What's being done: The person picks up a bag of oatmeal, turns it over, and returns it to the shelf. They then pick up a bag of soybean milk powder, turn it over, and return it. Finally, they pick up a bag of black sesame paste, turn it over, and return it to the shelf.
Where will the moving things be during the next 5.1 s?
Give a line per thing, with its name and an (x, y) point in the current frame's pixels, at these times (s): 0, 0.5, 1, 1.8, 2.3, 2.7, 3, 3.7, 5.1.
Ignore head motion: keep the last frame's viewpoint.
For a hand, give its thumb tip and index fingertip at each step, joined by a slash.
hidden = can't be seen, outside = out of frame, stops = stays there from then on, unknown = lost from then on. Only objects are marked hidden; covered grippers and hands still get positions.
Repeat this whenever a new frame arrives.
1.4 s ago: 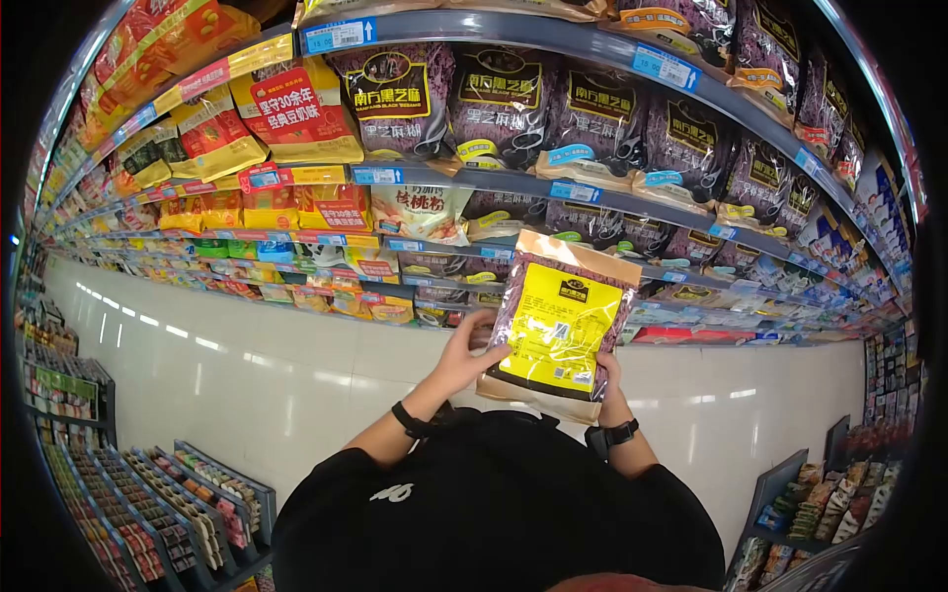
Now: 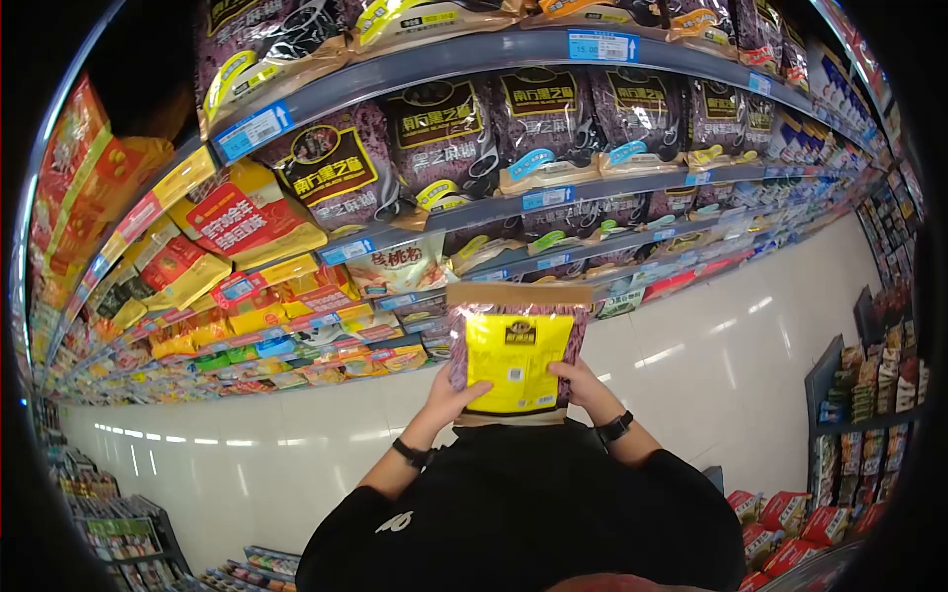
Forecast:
purple black sesame paste bag: (517, 355) (549, 355) (547, 340) (611, 396) (510, 454) (478, 482) (474, 493) (505, 468) (557, 411)
left hand: (486, 380)/(481, 358) (528, 385)/(521, 371) (543, 380)/(519, 366) (574, 424)/(550, 398) (491, 488)/(485, 462) (455, 506)/(452, 484) (444, 483)/(460, 470) (471, 456)/(506, 447) (558, 426)/(552, 411)
right hand: (547, 366)/(534, 348) (587, 360)/(572, 346) (592, 384)/(592, 339) (666, 396)/(616, 388) (562, 440)/(537, 444) (530, 464)/(508, 466) (503, 503)/(495, 477) (525, 486)/(527, 449) (579, 414)/(576, 397)

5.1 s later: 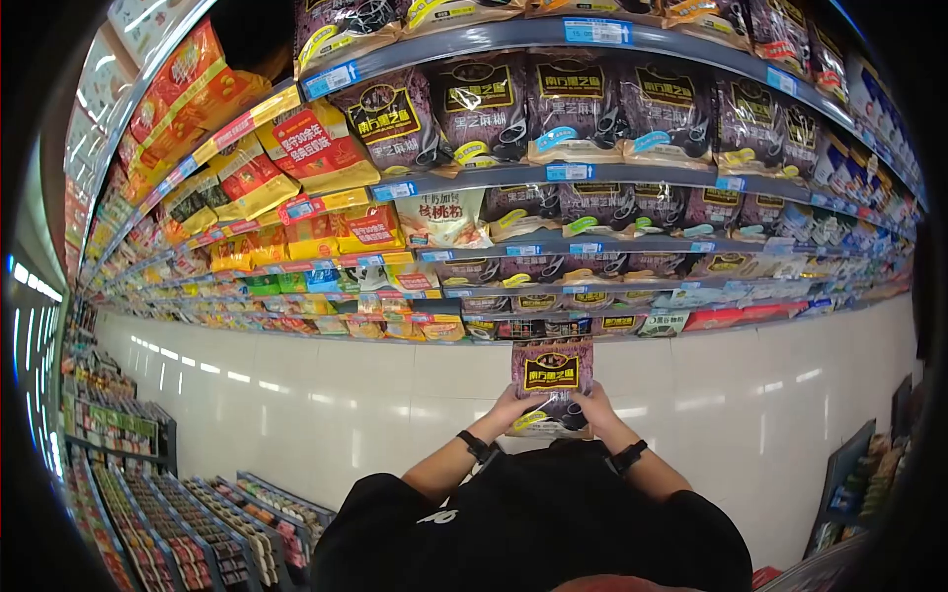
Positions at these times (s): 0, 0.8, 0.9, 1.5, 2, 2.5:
purple black sesame paste bag: (551, 383) (546, 265) (541, 236) (527, 211) (522, 214) (515, 214)
left hand: (544, 394)/(545, 381) (521, 298)/(508, 289) (515, 262)/(502, 254) (502, 204)/(494, 190) (504, 208)/(493, 192) (460, 284)/(456, 271)
right hand: (571, 392)/(574, 377) (571, 289)/(577, 274) (563, 255)/(570, 242) (544, 185)/(552, 180) (531, 228)/(538, 213) (527, 235)/(530, 225)

